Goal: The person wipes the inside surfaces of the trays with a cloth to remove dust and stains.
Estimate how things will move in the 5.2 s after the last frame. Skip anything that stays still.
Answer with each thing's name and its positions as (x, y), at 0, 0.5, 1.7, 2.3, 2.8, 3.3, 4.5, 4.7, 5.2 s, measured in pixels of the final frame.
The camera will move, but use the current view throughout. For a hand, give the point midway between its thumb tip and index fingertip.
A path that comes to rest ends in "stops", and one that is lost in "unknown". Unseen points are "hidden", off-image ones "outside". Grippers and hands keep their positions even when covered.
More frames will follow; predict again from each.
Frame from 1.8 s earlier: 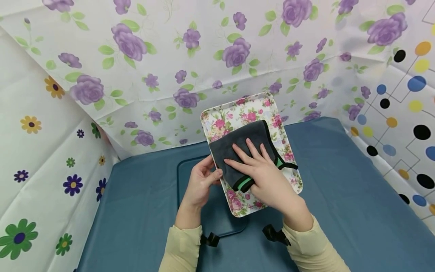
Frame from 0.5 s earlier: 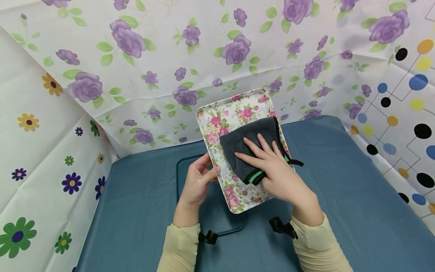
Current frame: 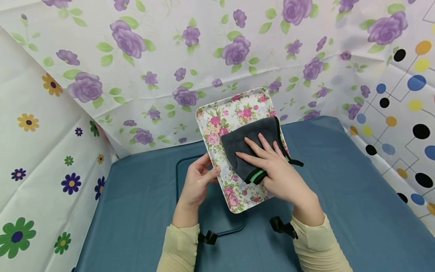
white floral tray: (245, 150) (244, 148) (241, 145) (241, 145) stops
dark gray cloth with green trim: (254, 149) (249, 151) (242, 155) (252, 151) (251, 152) (245, 157) (240, 166) (241, 166) (244, 164)
left hand: (218, 156) (216, 155) (212, 153) (212, 153) (211, 153) (208, 152) stops
right hand: (251, 161) (245, 165) (240, 170) (250, 164) (247, 164) (242, 170) (234, 179) (236, 178) (241, 174)

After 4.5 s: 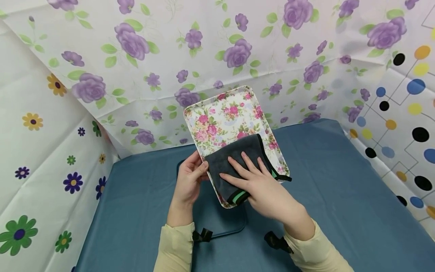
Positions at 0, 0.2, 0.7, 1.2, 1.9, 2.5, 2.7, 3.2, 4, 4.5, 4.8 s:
dark gray cloth with green trim: (240, 167) (241, 167) (244, 165) (249, 163) (245, 169) (241, 176) (242, 177) (251, 173) stops
right hand: (234, 180) (236, 179) (241, 175) (244, 172) (238, 177) (232, 187) (235, 186) (245, 181) stops

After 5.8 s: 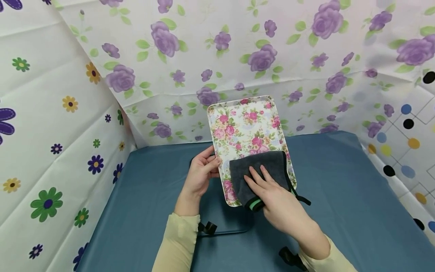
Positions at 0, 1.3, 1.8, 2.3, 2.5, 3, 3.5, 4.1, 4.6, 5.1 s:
dark gray cloth with green trim: (260, 178) (255, 181) (253, 182) (253, 182) (252, 182) (250, 183) (252, 182) (254, 182) (259, 179) (264, 178)

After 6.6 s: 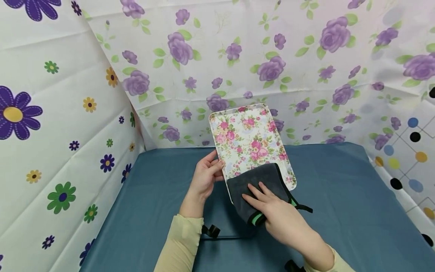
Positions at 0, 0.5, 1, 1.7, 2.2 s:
white floral tray: (252, 153) (250, 154) (249, 154) (264, 173) (282, 192)
dark gray cloth with green trim: (258, 192) (275, 188) (283, 188) (322, 162) (338, 164)
left hand: (221, 153) (219, 153) (220, 153) (233, 167) (251, 181)
right hand: (252, 201) (268, 197) (276, 195) (329, 158) (346, 157)

